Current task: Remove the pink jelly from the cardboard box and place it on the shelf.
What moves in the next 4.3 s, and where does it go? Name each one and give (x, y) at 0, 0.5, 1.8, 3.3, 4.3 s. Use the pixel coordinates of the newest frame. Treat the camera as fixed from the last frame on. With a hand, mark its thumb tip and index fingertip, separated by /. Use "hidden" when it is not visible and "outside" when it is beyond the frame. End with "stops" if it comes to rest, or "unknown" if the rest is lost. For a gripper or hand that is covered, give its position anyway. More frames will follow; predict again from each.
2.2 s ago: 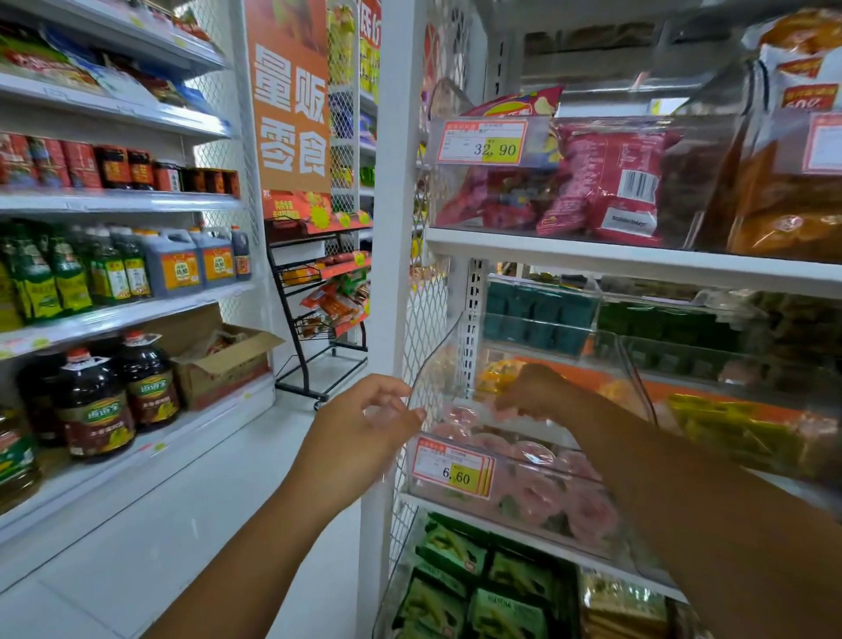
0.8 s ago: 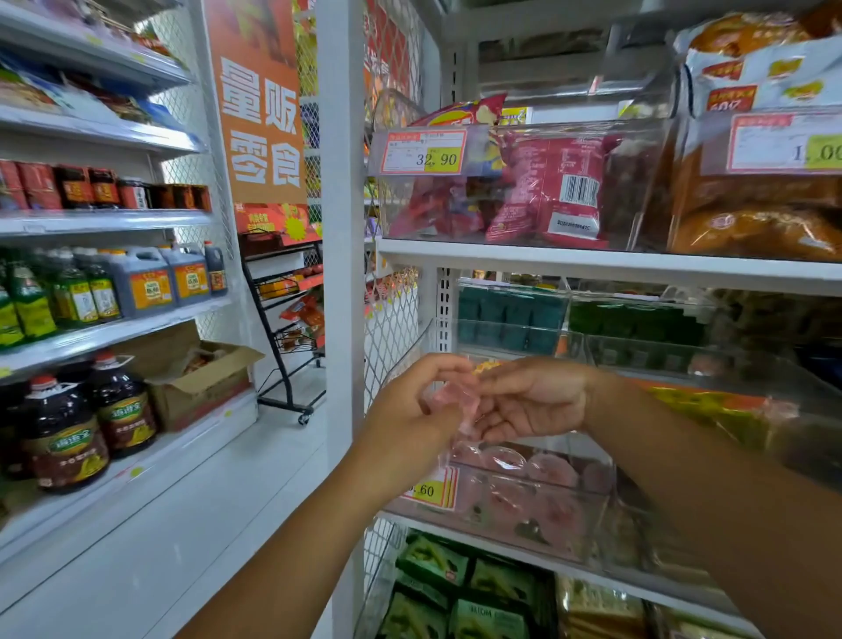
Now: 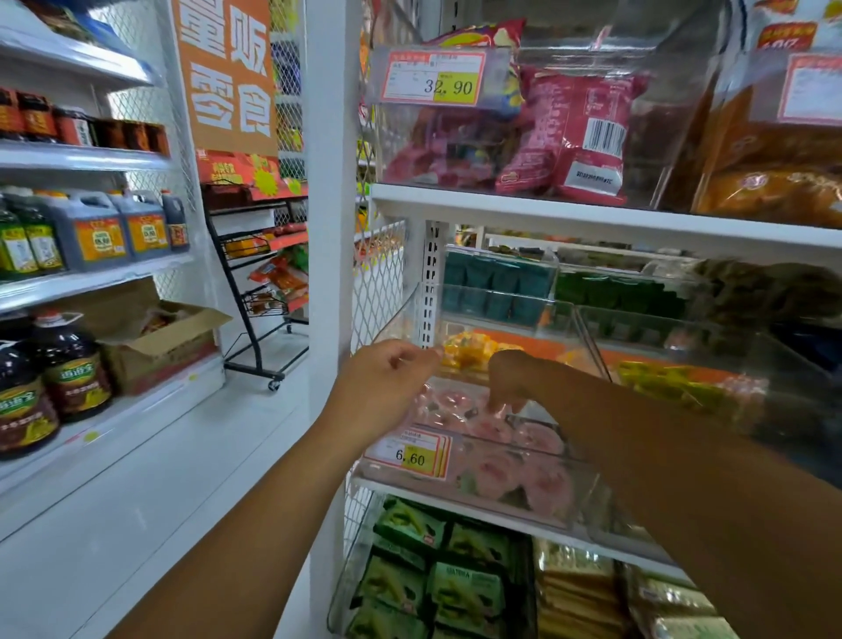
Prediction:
left hand: (438, 341)/(438, 362) (446, 346)/(440, 362) (498, 433)/(502, 404) outside outside
right hand: (485, 412)/(499, 406) (498, 400)/(494, 402) (526, 383)/(521, 379) outside outside

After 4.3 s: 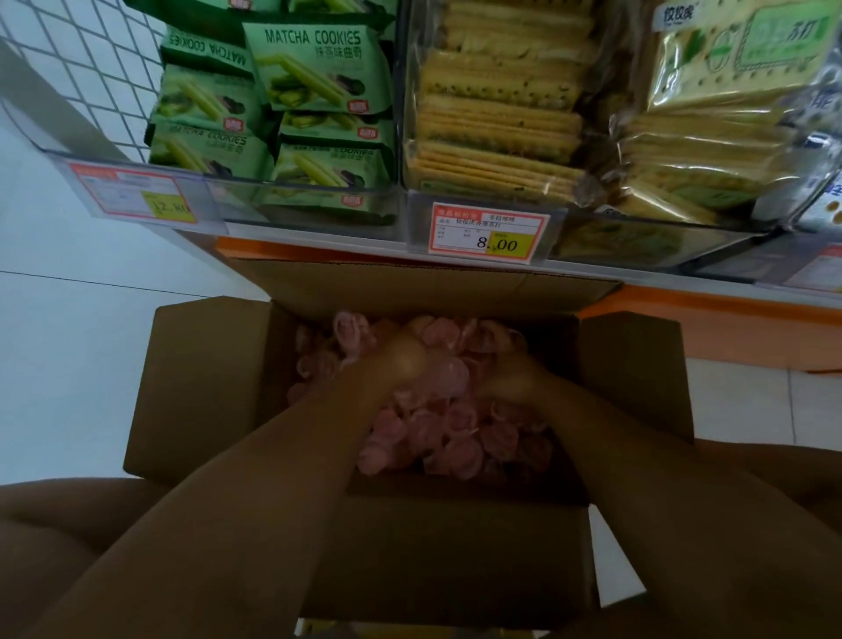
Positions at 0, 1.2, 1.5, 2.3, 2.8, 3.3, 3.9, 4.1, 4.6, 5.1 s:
pink jelly cup: hidden (396, 437) (417, 425) hidden hidden hidden hidden hidden hidden hidden
left hand: (450, 338)/(438, 321) (412, 362)/(440, 384) (417, 391)/(423, 387) unknown
right hand: (457, 384)/(480, 324) (416, 459)/(387, 394) (398, 477)/(420, 394) unknown

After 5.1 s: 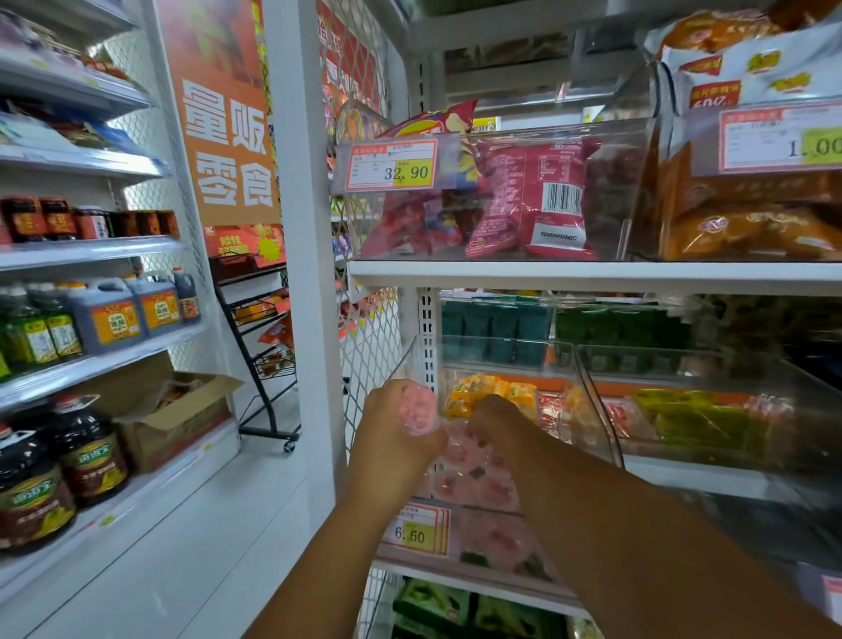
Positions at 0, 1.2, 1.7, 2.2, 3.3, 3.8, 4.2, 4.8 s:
pink jelly cup: (417, 408) (480, 366) (504, 420) (500, 435) (498, 434) (498, 434) hidden hidden
pink jelly cup: hidden (421, 422) (420, 419) (424, 421) (422, 421) (428, 420) (428, 425) (439, 405)
left hand: (444, 434)/(432, 418) (436, 429)/(426, 408) (439, 426)/(426, 401) (432, 429)/(425, 402) (442, 449)/(440, 385) (453, 444)/(437, 382) (438, 445)/(434, 409) (447, 448)/(444, 434)
right hand: (471, 435)/(479, 436) (476, 343)/(466, 365) (516, 426)/(500, 417) (515, 431)/(496, 426) (543, 418)/(535, 416) (512, 391)/(517, 394) (443, 412)/(445, 431) (451, 402)/(457, 404)

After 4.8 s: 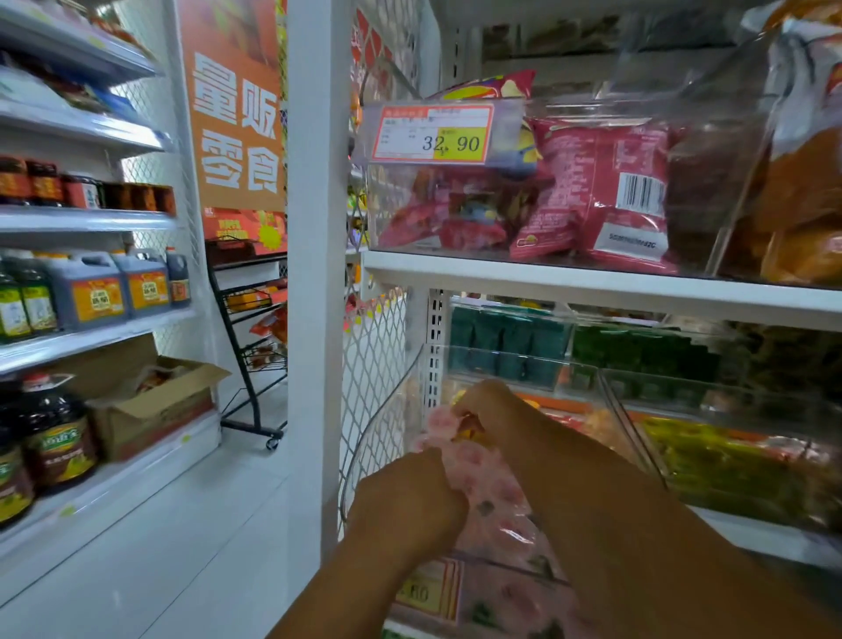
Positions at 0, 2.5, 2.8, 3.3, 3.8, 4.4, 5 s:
left hand: (458, 481)/(453, 462) outside outside outside outside outside outside
right hand: (456, 420)/(464, 423) outside outside outside outside outside outside

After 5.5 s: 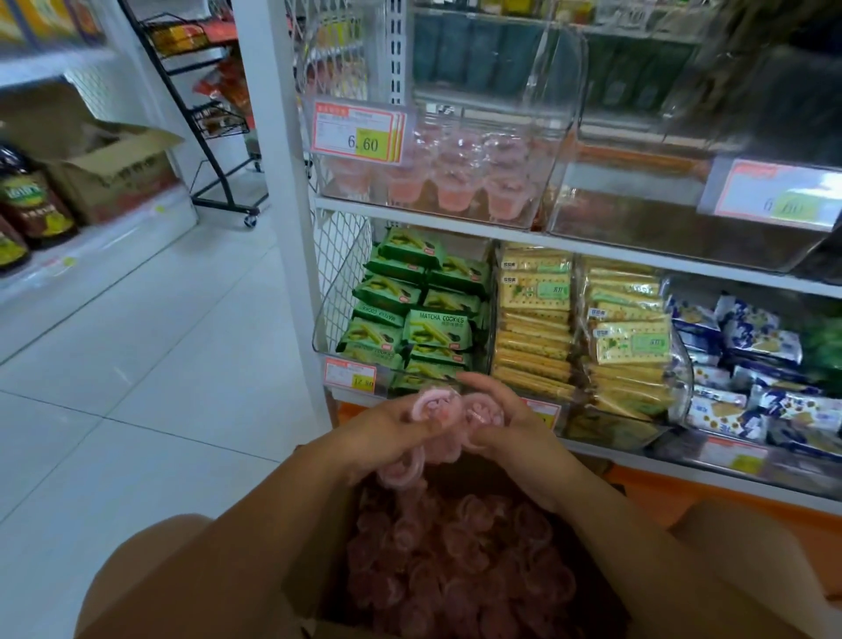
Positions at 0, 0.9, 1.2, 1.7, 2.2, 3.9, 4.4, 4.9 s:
pink jelly cup: (480, 414) (472, 45) (449, 59) hidden hidden hidden hidden hidden
handful of pink jelly cups: (426, 427) outside outside (397, 35) (398, 44) (392, 50) (395, 50) (400, 51)
left hand: (453, 416)/(457, 409) outside outside (412, 37)/(411, 15) (410, 37)/(406, 27) (398, 47)/(402, 45) (398, 46)/(402, 52) (426, 47)/(395, 18)
right hand: (458, 435)/(451, 380) (460, 40)/(471, 37) (449, 65)/(455, 61) (433, 111)/(440, 114) (443, 128)/(455, 132) unknown

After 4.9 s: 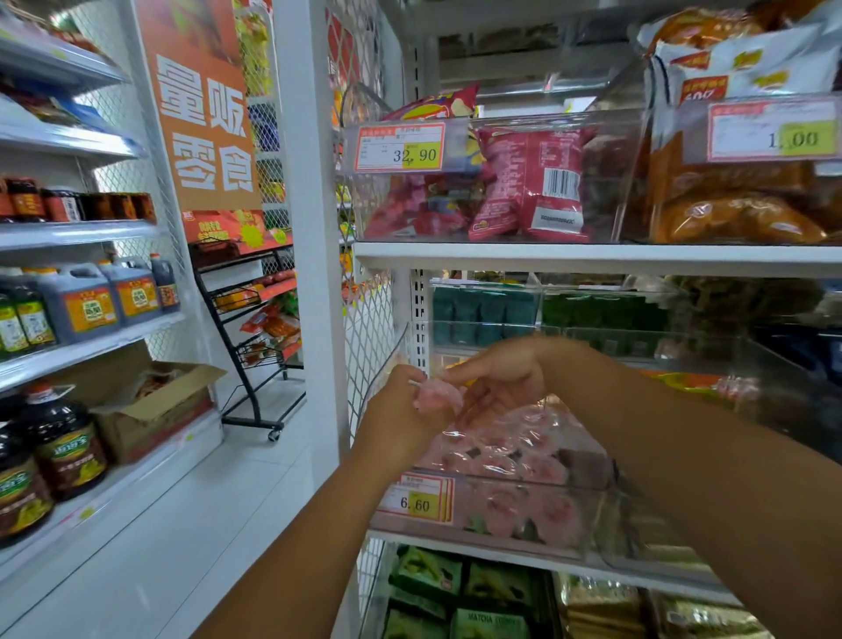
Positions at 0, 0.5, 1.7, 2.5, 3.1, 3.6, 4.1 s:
handful of pink jelly cups: (437, 398) (431, 402) (439, 407) (439, 407) (439, 405) (440, 404) (428, 426)
left hand: (461, 406)/(432, 380) (459, 407)/(428, 372) (459, 415)/(436, 383) (459, 419)/(438, 389) (460, 418)/(438, 394) (460, 400)/(439, 390) (418, 393)/(411, 361)
right hand: (439, 380)/(440, 403) (502, 383)/(515, 379) (541, 421)/(533, 415) (490, 422)/(492, 401) (500, 452)/(515, 432) (492, 443)/(507, 439) (425, 425)/(428, 430)

